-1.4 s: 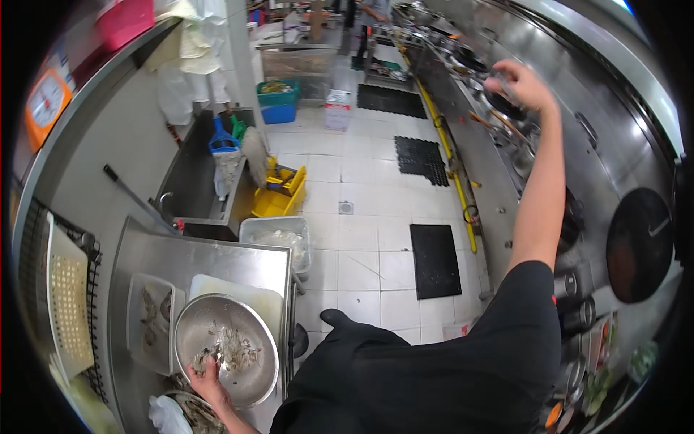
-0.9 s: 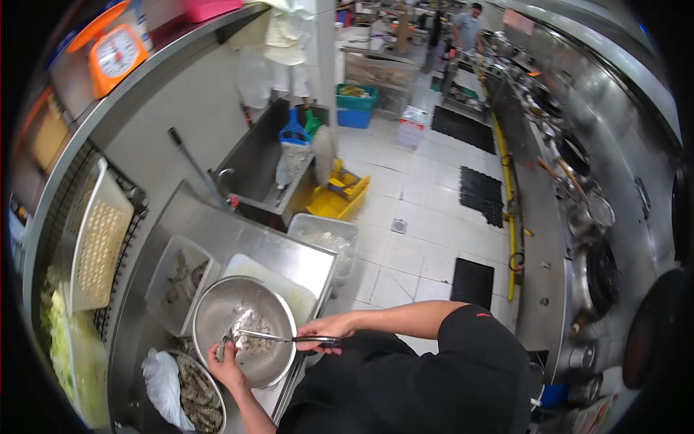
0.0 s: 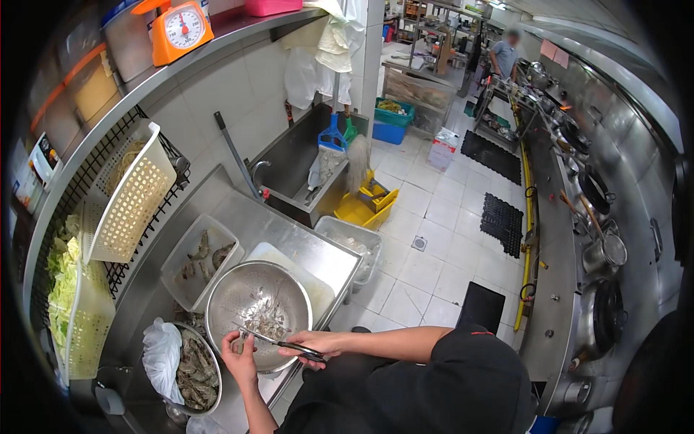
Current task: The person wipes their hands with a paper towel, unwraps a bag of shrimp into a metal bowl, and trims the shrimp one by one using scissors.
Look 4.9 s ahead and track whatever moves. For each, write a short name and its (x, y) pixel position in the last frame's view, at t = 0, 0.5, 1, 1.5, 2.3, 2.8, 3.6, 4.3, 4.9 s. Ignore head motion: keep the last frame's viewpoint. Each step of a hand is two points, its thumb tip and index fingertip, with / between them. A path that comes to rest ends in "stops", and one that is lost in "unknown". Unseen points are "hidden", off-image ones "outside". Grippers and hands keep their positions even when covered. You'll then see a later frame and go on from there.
black-handled kitchen scissors: (282, 344) (282, 344) (282, 340) (291, 335) (289, 337) (287, 338) (304, 345) (279, 343) (288, 330)
raw grey shrimp: (237, 343) (243, 342) (243, 340) (245, 333) (248, 332) (249, 334) (246, 337) (252, 342) (194, 324)
left hand: (249, 336)/(242, 336) (253, 337)/(248, 337) (257, 335)/(252, 336) (256, 327)/(252, 328) (261, 327)/(254, 328) (260, 329)/(253, 331) (259, 331)/(252, 333) (242, 329)/(245, 334) (192, 325)/(190, 322)
right hand: (280, 349)/(289, 357) (279, 352)/(289, 358) (281, 349)/(292, 354) (286, 344)/(298, 351) (285, 346)/(296, 353) (282, 347)/(296, 354) (291, 352)/(298, 354) (282, 357)/(289, 356) (290, 340)/(301, 345)

